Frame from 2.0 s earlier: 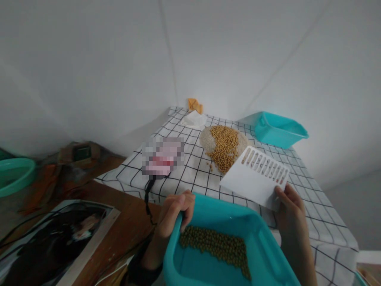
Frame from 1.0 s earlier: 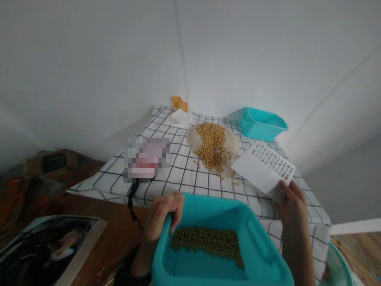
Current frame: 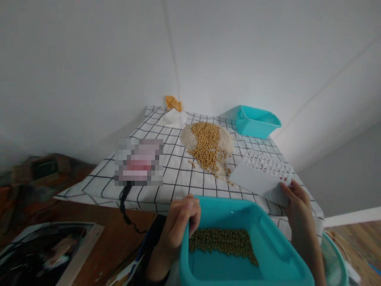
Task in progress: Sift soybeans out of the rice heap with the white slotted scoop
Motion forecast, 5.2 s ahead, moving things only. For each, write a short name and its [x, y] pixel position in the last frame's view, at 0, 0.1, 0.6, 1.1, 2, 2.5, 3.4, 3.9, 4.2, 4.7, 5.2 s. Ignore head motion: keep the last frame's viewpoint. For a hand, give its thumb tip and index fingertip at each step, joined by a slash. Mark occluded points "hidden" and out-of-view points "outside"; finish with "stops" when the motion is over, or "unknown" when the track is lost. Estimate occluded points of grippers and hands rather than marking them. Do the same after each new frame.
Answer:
white slotted scoop: [264, 176] [264, 176] [261, 176] [261, 176] [270, 179] [268, 179] [256, 181] [245, 176] [243, 170] [223, 168] [214, 171]
teal plastic tub containing soybeans: [235, 246] [235, 246] [235, 247] [235, 247] [235, 247] [234, 247] [234, 247] [234, 245] [233, 246] [191, 245] [187, 245]
left hand: [191, 199]/[186, 238] [191, 199]/[187, 238] [192, 199]/[187, 237] [191, 199]/[187, 238] [191, 200]/[186, 239] [190, 200]/[186, 238] [192, 199]/[186, 238] [193, 199]/[186, 238] [189, 199]/[184, 239] [143, 193]/[143, 237] [139, 193]/[139, 237]
right hand: [280, 183]/[281, 179] [279, 183]/[281, 179] [278, 182]/[279, 179] [277, 183]/[277, 177] [288, 188]/[288, 181] [286, 188]/[286, 181] [274, 183]/[273, 178] [262, 176]/[260, 172] [261, 173]/[261, 168] [239, 173]/[239, 169] [234, 174]/[232, 169]

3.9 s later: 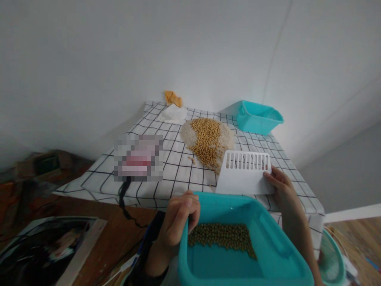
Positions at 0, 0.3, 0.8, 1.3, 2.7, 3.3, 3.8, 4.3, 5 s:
white slotted scoop: [245, 172] [243, 167] [222, 164] [214, 167] [150, 237] [250, 173] [275, 157] [243, 165] [247, 163]
teal plastic tub containing soybeans: [233, 242] [232, 243] [189, 241] [185, 241] hidden hidden [222, 242] stops
left hand: [191, 196]/[185, 235] [188, 196]/[182, 236] [141, 190]/[141, 233] [137, 190]/[137, 234] unknown
right hand: [263, 173]/[260, 169] [262, 170]/[262, 165] [239, 170]/[239, 166] [233, 171]/[232, 166] [216, 261]/[180, 240] unknown

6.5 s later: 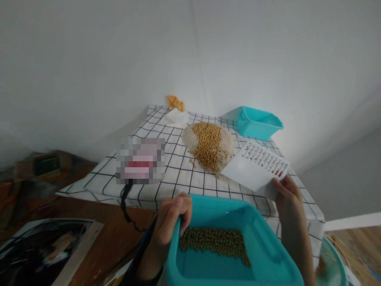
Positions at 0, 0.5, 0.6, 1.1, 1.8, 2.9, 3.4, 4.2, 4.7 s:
white slotted scoop: [256, 168] [247, 164] [251, 161] [244, 151] [237, 155] [241, 166] [239, 170] [230, 170] [220, 164]
teal plastic tub containing soybeans: [224, 246] [225, 245] [224, 245] [212, 244] [209, 244] [206, 245] [205, 245] stops
left hand: [182, 197]/[178, 236] [181, 196]/[177, 235] [180, 196]/[176, 236] [169, 192]/[165, 233] [166, 193]/[164, 236] [161, 192]/[160, 234] [159, 193]/[159, 234] stops
right hand: [273, 178]/[273, 172] [264, 173]/[264, 166] [265, 172]/[266, 165] [258, 161]/[260, 156] [252, 165]/[253, 158] [257, 176]/[258, 170] [255, 178]/[256, 171] [248, 179]/[248, 171] [236, 171]/[236, 165]

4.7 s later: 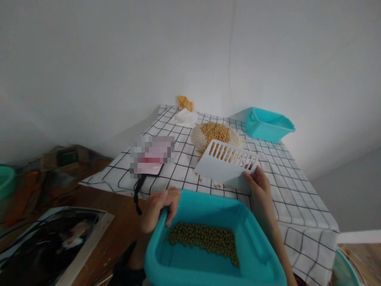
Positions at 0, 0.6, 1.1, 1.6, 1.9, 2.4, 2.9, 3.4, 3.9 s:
white slotted scoop: [227, 164] [217, 173] [216, 173] [237, 160] [233, 161] [236, 159] [230, 163] [228, 165] [226, 168]
right hand: [244, 173]/[243, 166] [235, 177]/[233, 170] [234, 177]/[233, 170] [252, 173]/[250, 165] [251, 172]/[251, 166] [251, 172]/[252, 165] [247, 173]/[247, 170] [245, 175]/[244, 168] [245, 176]/[244, 169]

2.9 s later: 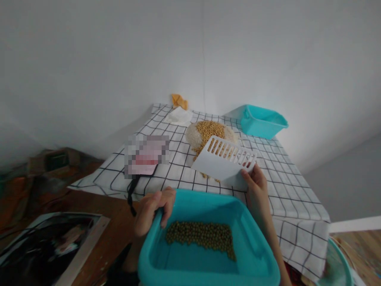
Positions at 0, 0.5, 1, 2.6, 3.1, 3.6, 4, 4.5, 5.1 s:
white slotted scoop: [225, 161] [223, 163] [221, 166] [220, 168] [217, 172] [218, 172] [236, 160] [243, 170] [249, 170]
right hand: [242, 171]/[242, 167] [241, 172]/[239, 166] [240, 174]/[239, 167] [239, 175]/[239, 167] [237, 175]/[236, 168] [237, 176]/[235, 169] [253, 171]/[254, 166] [261, 179]/[262, 173] [265, 180]/[266, 174]

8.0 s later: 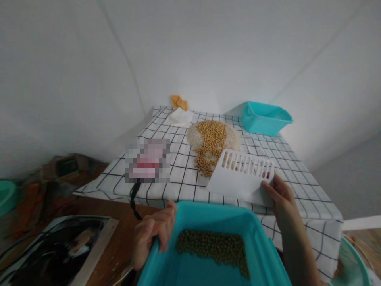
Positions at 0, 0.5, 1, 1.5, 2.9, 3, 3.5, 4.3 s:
white slotted scoop: [243, 175] [241, 159] [248, 156] [236, 162] [230, 175] [231, 172] [234, 165] [236, 160]
teal plastic tub containing soybeans: [213, 252] [211, 248] [213, 244] stops
left hand: [153, 216]/[160, 252] [154, 205]/[157, 241] [163, 192]/[164, 234] [167, 193]/[165, 233] [165, 195]/[164, 238] stops
right hand: [263, 181]/[260, 175] [259, 170]/[260, 164] [263, 169]/[265, 165] [253, 172]/[253, 166] [248, 175]/[244, 168] [250, 175]/[246, 168] [252, 171]/[251, 165] [252, 170]/[251, 163]

